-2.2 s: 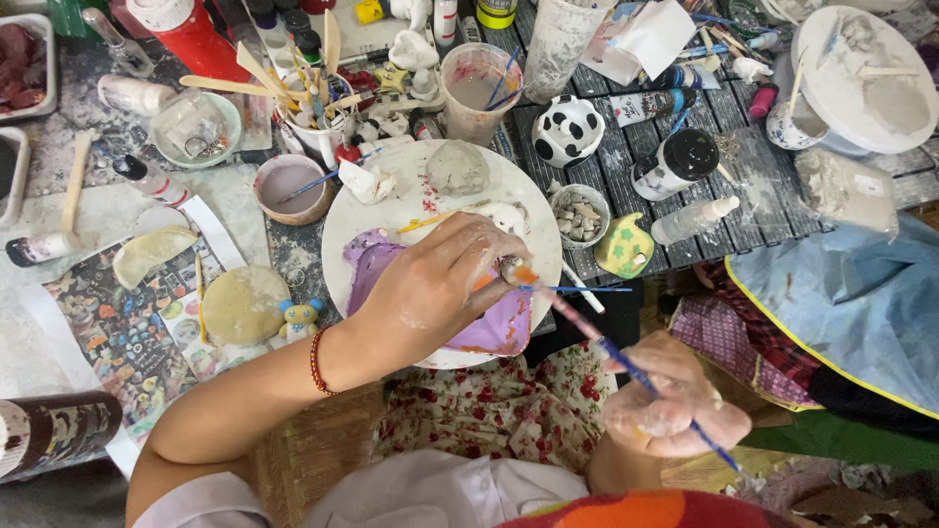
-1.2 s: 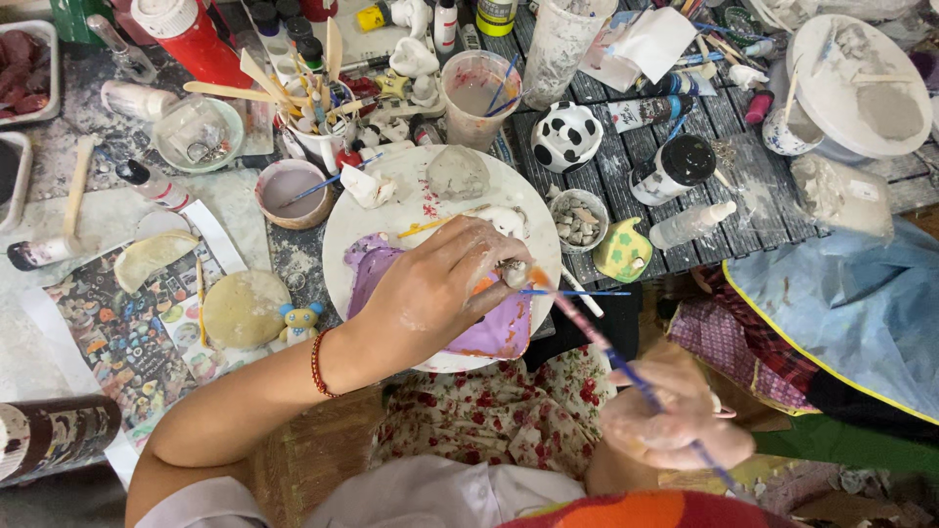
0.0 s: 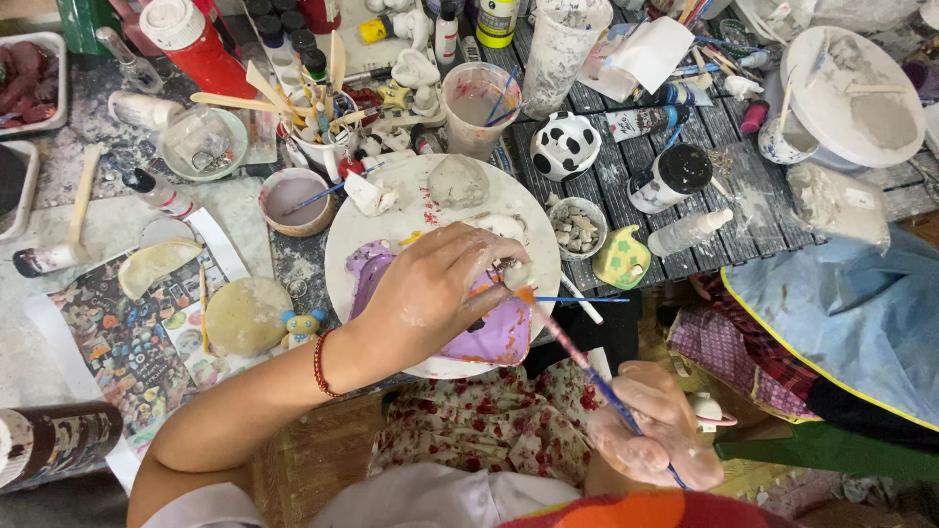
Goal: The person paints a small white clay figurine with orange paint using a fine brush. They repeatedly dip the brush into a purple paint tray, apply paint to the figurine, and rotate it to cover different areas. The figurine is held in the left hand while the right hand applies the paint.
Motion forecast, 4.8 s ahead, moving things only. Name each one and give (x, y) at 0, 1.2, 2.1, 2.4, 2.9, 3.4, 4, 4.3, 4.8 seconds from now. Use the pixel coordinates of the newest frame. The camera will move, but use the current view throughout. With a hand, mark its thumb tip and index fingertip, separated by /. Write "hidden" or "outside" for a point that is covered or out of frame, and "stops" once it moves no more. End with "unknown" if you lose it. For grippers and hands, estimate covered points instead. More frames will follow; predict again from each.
small white clay figurine: (515, 274) (536, 306) (584, 342) (538, 331) (455, 247) (445, 200) (461, 224) (485, 268) (506, 345)
flat orange-bristled brush with blue handle: (602, 384) hidden (670, 379) (729, 370) (609, 84) (589, 55) (558, 87) (650, 91) (658, 438)
left hand: (508, 294)/(516, 256) (516, 328)/(545, 266) (572, 362)/(578, 334) (537, 347)/(521, 324) (452, 271)/(444, 249) (438, 225)/(437, 201) (447, 242)/(458, 216) (456, 271)/(495, 257) (474, 315)/(523, 349)
right hand: (628, 429)/(625, 426) (524, 321)/(560, 295) (580, 354)/(610, 346) (699, 378)/(708, 332) (583, 80)/(580, 79) (532, 48)/(533, 51) (510, 90)/(515, 83) (622, 98)/(634, 101) (627, 422)/(638, 398)

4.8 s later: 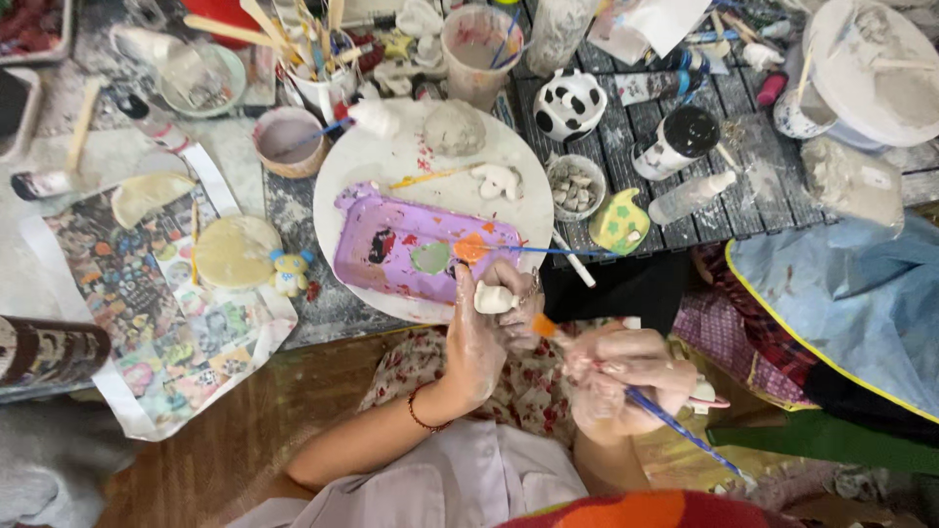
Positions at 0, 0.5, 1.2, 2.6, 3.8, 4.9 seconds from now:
small white clay figurine: (493, 298) (509, 308) (513, 315) (513, 314) (503, 301) (506, 302)
flat orange-bristled brush with blue handle: (638, 396) (598, 406) (616, 411) (629, 405) (629, 391) (607, 405)
left hand: (463, 266)/(510, 304) (476, 285)/(532, 298) (482, 305)/(532, 303) (511, 332)/(538, 293) (496, 314)/(528, 283) (501, 311)/(530, 281)
right hand: (608, 378)/(622, 358) (590, 396)/(584, 371) (586, 400)/(589, 373) (601, 383)/(623, 361) (600, 369)/(601, 351) (579, 383)/(582, 374)

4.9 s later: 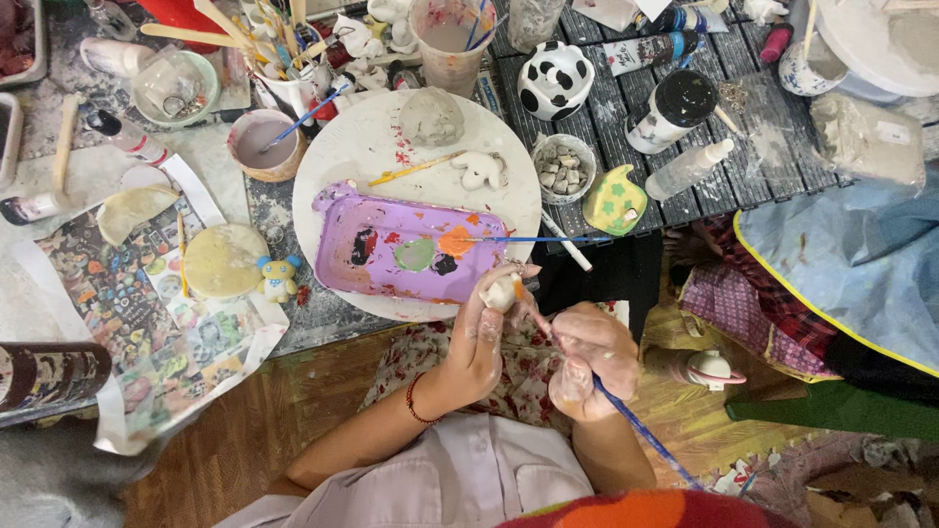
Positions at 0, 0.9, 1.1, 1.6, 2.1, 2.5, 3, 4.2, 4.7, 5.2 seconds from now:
small white clay figurine: (500, 293) (505, 294) (503, 293) (506, 299) (500, 293) (503, 299) (506, 298) (520, 307) (521, 318) (522, 309)
flat orange-bristled brush with blue handle: (609, 393) (616, 386) (635, 379) (625, 393) (647, 362) (665, 358) (652, 393) (661, 402) (696, 378) (658, 349)
left hand: (496, 304)/(524, 270) (490, 304)/(539, 282) (490, 303)/(538, 280) (497, 306)/(538, 282) (487, 303)/(530, 279) (495, 308)/(528, 283) (497, 310)/(534, 283) (524, 332)/(535, 272) (527, 349)/(534, 282) (527, 339)/(526, 278)
right hand: (578, 373)/(583, 362) (586, 370)/(598, 355) (594, 358)/(598, 341) (574, 378)/(593, 354) (611, 347)/(624, 326) (622, 347)/(634, 321) (589, 361)/(623, 353) (579, 368)/(618, 376) (650, 355)/(651, 345) (632, 340)/(630, 328)

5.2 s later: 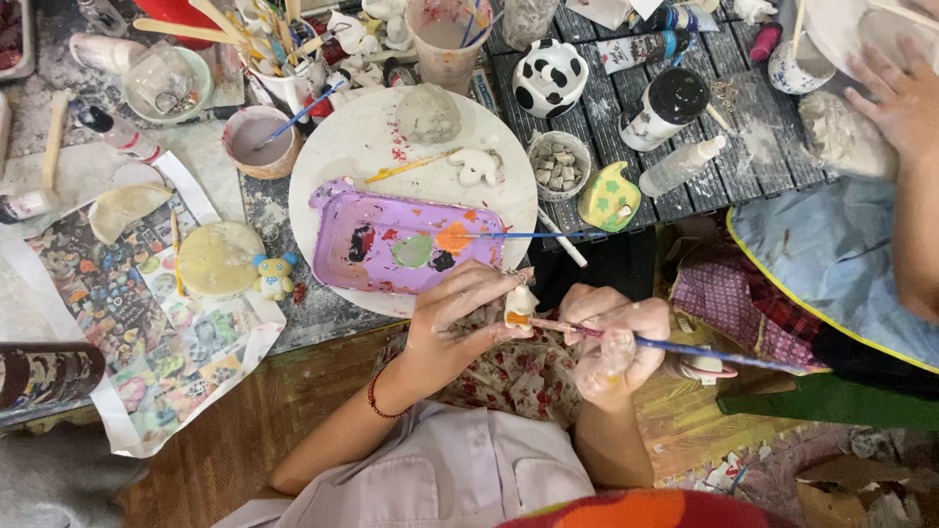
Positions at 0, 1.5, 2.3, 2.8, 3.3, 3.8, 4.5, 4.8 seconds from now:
small white clay figurine: (519, 305) (498, 290) (439, 193) (413, 105) (486, 165) (510, 172) (481, 159) (460, 144)
flat orange-bristled brush with blue handle: (653, 343) (659, 360) (520, 19) outside (681, 301) (587, 308) (617, 278) (588, 232)
thin blue detail brush: (533, 235) (533, 235) (533, 235) (533, 235) (533, 235) (560, 289) (534, 237) (500, 223)
left hand: (524, 335)/(523, 274) (498, 306)/(485, 264) (447, 225)/(443, 165) (406, 127)/(412, 75) (478, 185)/(482, 137) (501, 196)/(511, 147) (473, 177)/(487, 120) (455, 166)/(466, 104)
right hand: (628, 334)/(626, 323) (608, 341)/(615, 331) (482, 17)/(492, 14) outside (624, 251)/(618, 229) (562, 321)/(557, 302) (551, 261)/(596, 271) (531, 238)/(554, 232)

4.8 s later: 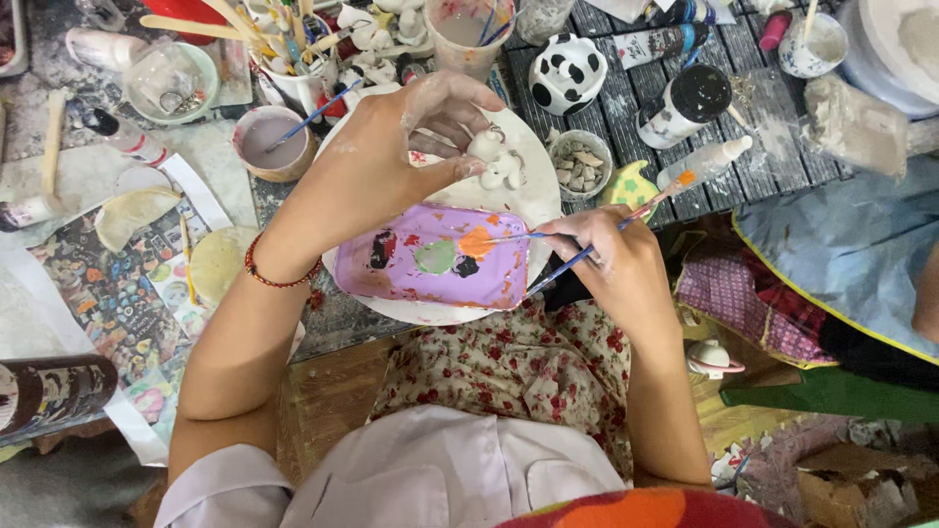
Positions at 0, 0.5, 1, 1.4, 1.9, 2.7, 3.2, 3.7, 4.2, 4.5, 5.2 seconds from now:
small white clay figurine: (484, 147) (501, 142) (499, 144) (498, 140) (531, 180) (545, 215) (545, 208) (548, 214) (550, 214) (549, 213) (558, 285)
flat orange-bristled brush with blue handle: (609, 235) (598, 218) (585, 200) (581, 187) (762, 222) (663, 351) (645, 347) (659, 352) (671, 356) (668, 357) (615, 332)
thin blue detail brush: (540, 235) (528, 230) (520, 214) (507, 196) hidden hidden hidden hidden hidden hidden (503, 196)
left hand: (478, 170)/(491, 106) (493, 165)/(508, 101) (488, 168)/(505, 105) (484, 166)/(503, 104) (505, 197)/(534, 134) (531, 236)/(559, 159) (527, 227)/(548, 168) (530, 227)/(550, 177) (528, 226)/(550, 178) (529, 225)/(551, 179) (538, 297)/(581, 274)
right hand: (550, 240)/(574, 235) (551, 237)/(544, 225) (543, 227)/(532, 208) (530, 211)/(537, 192) (792, 263)/(735, 208) (663, 329)/(674, 326) (640, 342)/(664, 330) (645, 352)/(680, 323) (664, 350)/(672, 319) (652, 346)/(681, 335) (565, 324)/(576, 324)

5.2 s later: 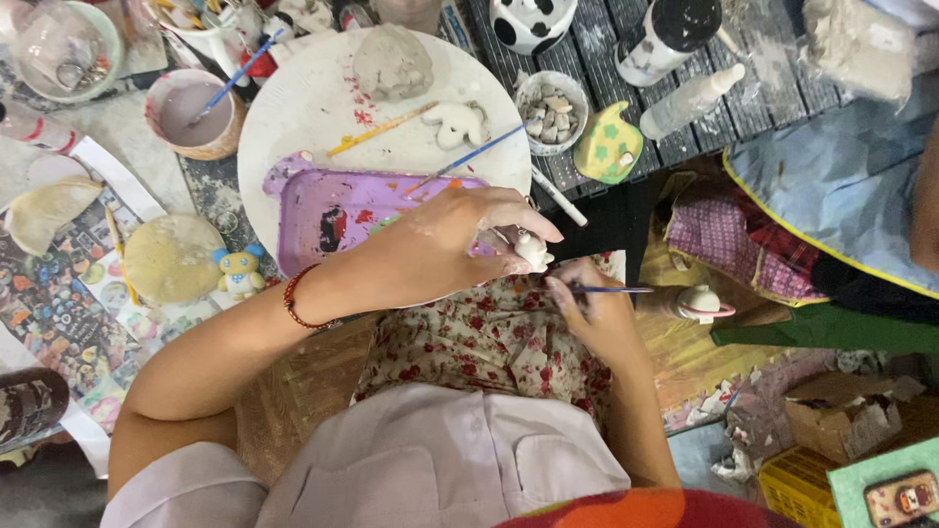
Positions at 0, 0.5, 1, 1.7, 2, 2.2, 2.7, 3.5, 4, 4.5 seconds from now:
small white clay figurine: (533, 252) (530, 249) (523, 213) (463, 121) (485, 157) (491, 168) (491, 178) (493, 152) (487, 119) (500, 137)
flat orange-bristled brush with blue handle: (602, 289) (577, 283) (709, 273) (677, 185) (688, 217) (671, 259) (702, 266) (689, 257) (619, 281) (650, 293)
left hand: (512, 266)/(557, 239) (509, 261)/(555, 234) (508, 239)/(542, 196) (455, 158)/(470, 82) (467, 185)/(499, 125) (469, 189)/(508, 138) (472, 199)/(512, 142) (473, 175)/(506, 126) (460, 135)/(499, 99) (479, 151)/(519, 105)
right hand: (550, 284)/(561, 284) (547, 275)/(565, 275) (738, 261)/(708, 260) (714, 169)/(675, 183) (739, 213)/(712, 197) (693, 253)/(686, 221) (687, 246)/(706, 230) (676, 252)/(679, 219) (604, 288)/(614, 237) (612, 289)/(636, 252)

